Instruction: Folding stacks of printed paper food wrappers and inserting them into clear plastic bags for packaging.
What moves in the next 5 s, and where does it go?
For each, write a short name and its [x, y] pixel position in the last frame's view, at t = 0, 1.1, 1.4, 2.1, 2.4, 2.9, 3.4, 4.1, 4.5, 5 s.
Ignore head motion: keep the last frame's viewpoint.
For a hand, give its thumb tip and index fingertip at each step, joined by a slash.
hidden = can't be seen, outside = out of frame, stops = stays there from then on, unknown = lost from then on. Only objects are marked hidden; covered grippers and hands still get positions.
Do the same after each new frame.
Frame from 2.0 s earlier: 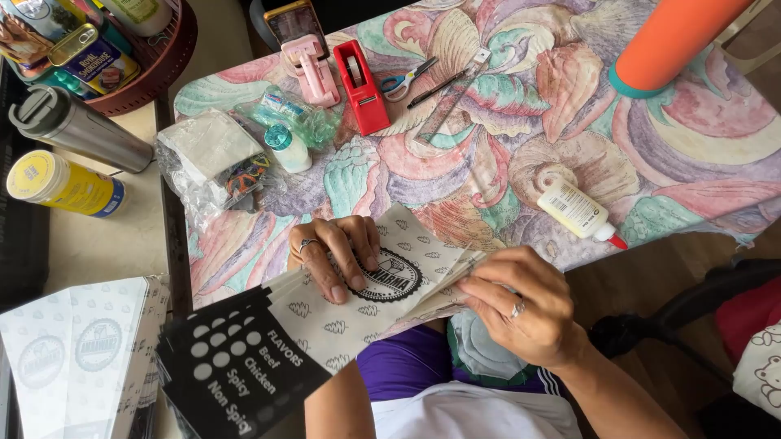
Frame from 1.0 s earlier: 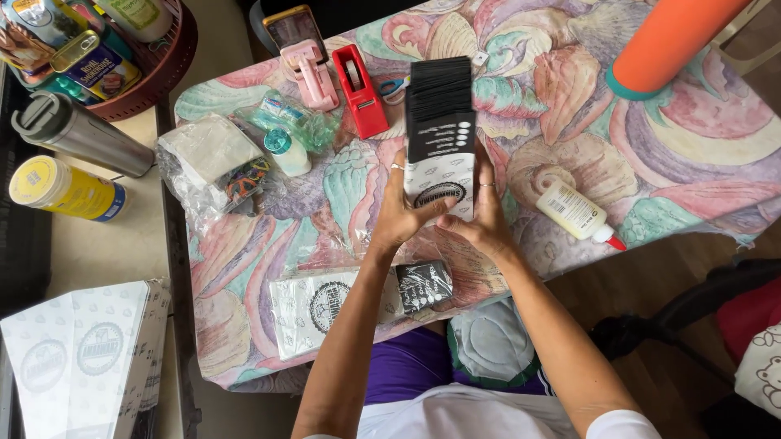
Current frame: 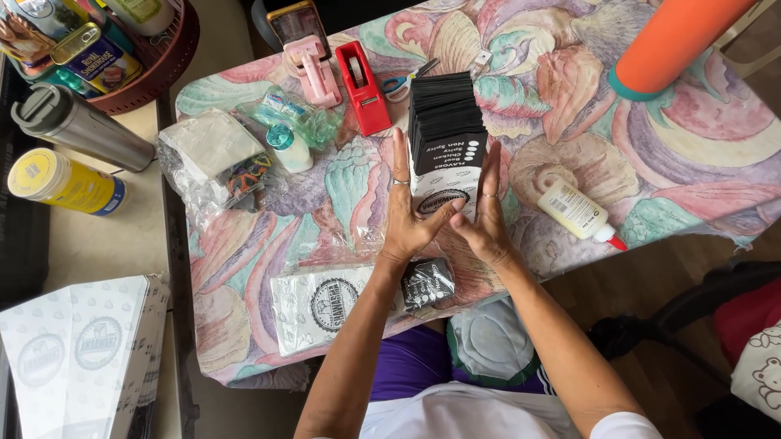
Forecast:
stack of printed shawarma wrappers: [447, 152] [431, 132] [401, 136] [396, 190] [392, 189] [433, 172] [430, 193] stops
left hand: [464, 201]/[396, 130] [444, 153]/[412, 114] [420, 145]/[379, 113] [353, 125]/[308, 110] [336, 120]/[298, 118] [356, 128]/[320, 114] [367, 212]/[365, 172] [379, 222]/[370, 170] [379, 220]/[379, 164] [381, 221]/[379, 164]
right hand: [448, 221]/[493, 141] [477, 193]/[477, 184] [478, 212]/[482, 208] [488, 214]/[488, 208] [513, 222]/[512, 213] [498, 205]/[516, 175] [476, 205]/[486, 191] [465, 205]/[524, 127] [457, 209]/[458, 169] [463, 212]/[463, 164]

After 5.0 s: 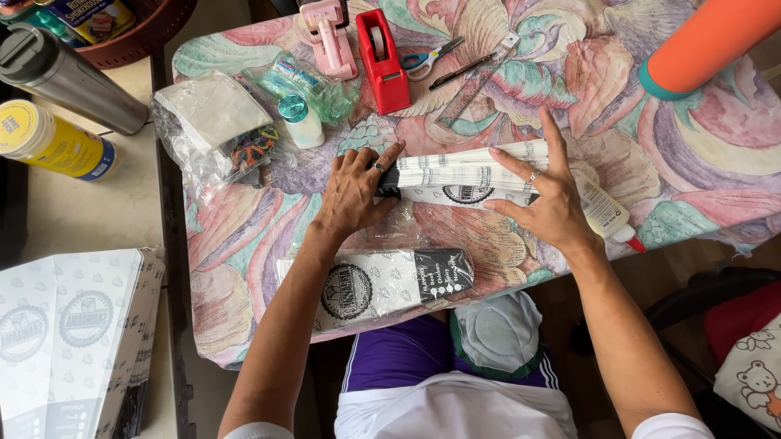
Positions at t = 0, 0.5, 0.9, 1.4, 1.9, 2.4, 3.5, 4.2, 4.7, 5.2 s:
stack of printed shawarma wrappers: [454, 174] [456, 178] [451, 179] [449, 180] [449, 181] [451, 182] [453, 188] [453, 202] [456, 202] [452, 178]
single printed shawarma wrapper: hidden hidden hidden hidden hidden hidden [448, 134] [607, 16] hidden hidden
left hand: [394, 205]/[398, 144] [393, 204]/[398, 141] [394, 200]/[404, 152] [399, 203]/[408, 145] [399, 202]/[410, 144] [400, 198]/[391, 130] [389, 194]/[389, 162] [388, 192]/[397, 171] [385, 192]/[401, 132] [394, 195]/[389, 161]
right hand: [487, 202]/[494, 151] [489, 203]/[537, 131] [478, 213]/[483, 162] [466, 187]/[472, 151] [487, 151]/[482, 156] [517, 154]/[516, 150] [468, 114]/[485, 105] outside/[656, 38] [482, 139]/[473, 138] [470, 236]/[471, 139]

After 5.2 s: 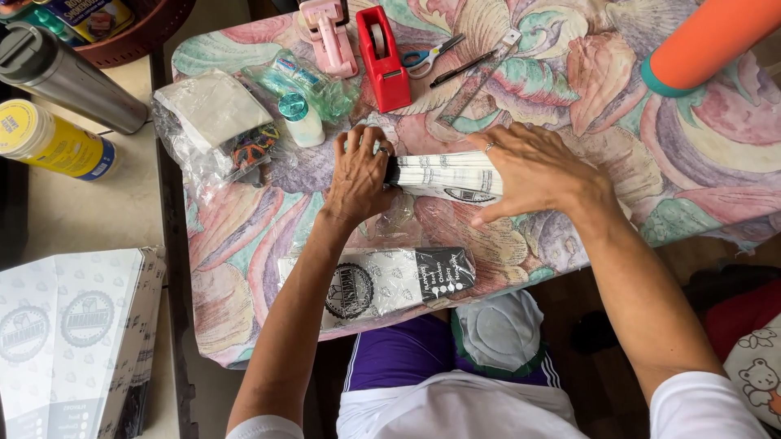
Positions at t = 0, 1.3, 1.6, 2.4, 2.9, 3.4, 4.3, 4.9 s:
stack of printed shawarma wrappers: [451, 176] [463, 173] [461, 175] [462, 170] [456, 173] [475, 169] [577, 217] [533, 225]
left hand: [394, 193]/[388, 159] [403, 201]/[414, 154] [409, 197]/[409, 134] [394, 194]/[411, 142] [383, 198]/[371, 135] [383, 177]/[382, 146] [435, 210]/[440, 165] [417, 208]/[418, 186]
right hand: [469, 234]/[470, 137] [506, 207]/[561, 116] [474, 226]/[493, 134] [493, 201]/[520, 147] [493, 190]/[515, 162] [519, 185]/[540, 154] [650, 247]/[652, 232] [607, 231]/[606, 207]

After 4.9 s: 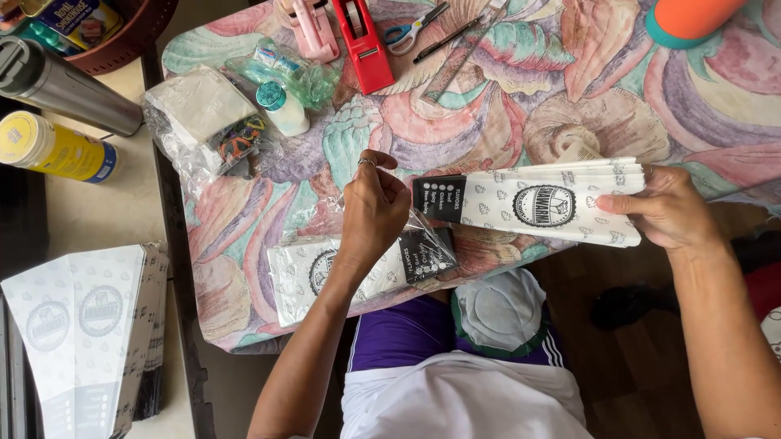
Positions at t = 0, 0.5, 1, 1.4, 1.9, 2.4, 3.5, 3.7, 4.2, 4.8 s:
stack of printed shawarma wrappers: [525, 202] [514, 197] [457, 198] [425, 199] [386, 204] [366, 203] [358, 195] [354, 198] [363, 196] [344, 161]
clear plastic bag holding wrappers: [364, 263] [359, 260] [354, 264] [348, 265] [350, 264] [356, 261] [360, 252] [361, 255] [369, 252] [426, 207]
left hand: [395, 192]/[394, 170] [410, 181]/[409, 159] [412, 179]/[429, 160] [434, 179]/[417, 153] [425, 196]/[420, 171] [439, 193]/[442, 167] [427, 218]/[422, 179] [427, 222]/[422, 181] [423, 188]/[404, 132] [364, 142]/[346, 119]
right hand: [604, 205]/[602, 180] [587, 191]/[588, 170] [522, 191]/[518, 171] [494, 190]/[488, 166] [462, 185]/[457, 165] [442, 191]/[442, 188] [428, 251]/[423, 210] [428, 253]/[422, 212] [427, 252]/[465, 226] [460, 198]/[478, 128]

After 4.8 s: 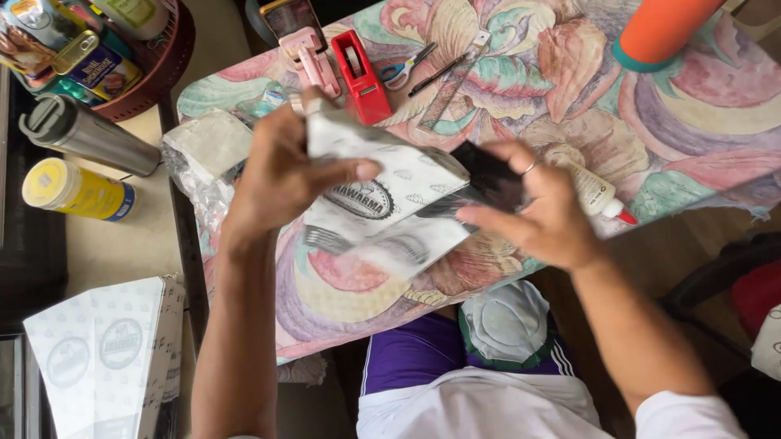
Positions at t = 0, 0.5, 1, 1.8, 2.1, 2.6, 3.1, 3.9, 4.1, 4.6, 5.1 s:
stack of printed shawarma wrappers: [360, 189] [381, 222] [399, 201] [417, 214] [415, 224] [394, 213] [410, 217] [445, 143] [431, 168] [414, 193] [446, 279]
clear plastic bag holding wrappers: [433, 226] [453, 196] [448, 195] [475, 224] [482, 229] [480, 220] [481, 225] [412, 217] [417, 232] [420, 251] [445, 244]
left hand: [378, 172]/[361, 153] [385, 231]/[343, 187] [450, 227]/[395, 157] [450, 227]/[430, 163] [436, 225]/[448, 202] [432, 204]/[444, 185] [435, 204]/[450, 182] [309, 147]/[294, 143] [325, 194]/[318, 199] [331, 236]/[329, 237] [323, 249]/[320, 236]
right hand: [463, 216]/[474, 154] [453, 226]/[482, 169] [428, 219]/[426, 184] [452, 234]/[463, 152] [470, 248]/[469, 195] [454, 220]/[489, 138] [477, 213]/[483, 175] [512, 213]/[518, 192] [485, 209]/[497, 187] [477, 233]/[486, 213] [515, 235]/[501, 199]

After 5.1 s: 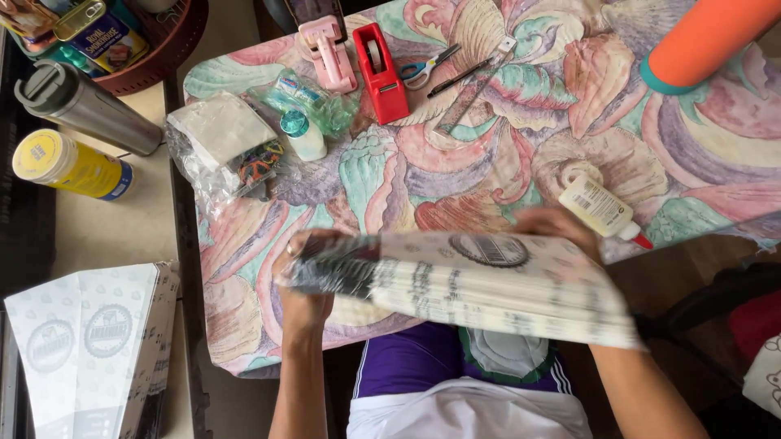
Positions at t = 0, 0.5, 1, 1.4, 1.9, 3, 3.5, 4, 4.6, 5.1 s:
stack of printed shawarma wrappers: [458, 290] [452, 219] [432, 260] [433, 264] stops
clear plastic bag holding wrappers: [458, 252] [440, 252] [428, 213] [429, 225] [427, 225] [425, 224] stops
left hand: [333, 249]/[330, 234] [368, 232]/[359, 217] [338, 238]/[348, 242] [335, 230]/[320, 220] [419, 307]/[427, 245] [467, 294]/[444, 230] [409, 265]/[382, 207] [392, 251]/[359, 192] [401, 246]/[387, 191] [347, 254]/[317, 258]
right hand: [532, 250]/[520, 212] [514, 229]/[516, 212] [498, 218]/[486, 214] [488, 249]/[486, 205] [488, 314]/[471, 227] [449, 308]/[459, 226] [448, 266]/[440, 221] [468, 256]/[477, 188] [428, 260]/[442, 198] [430, 209]/[426, 166]

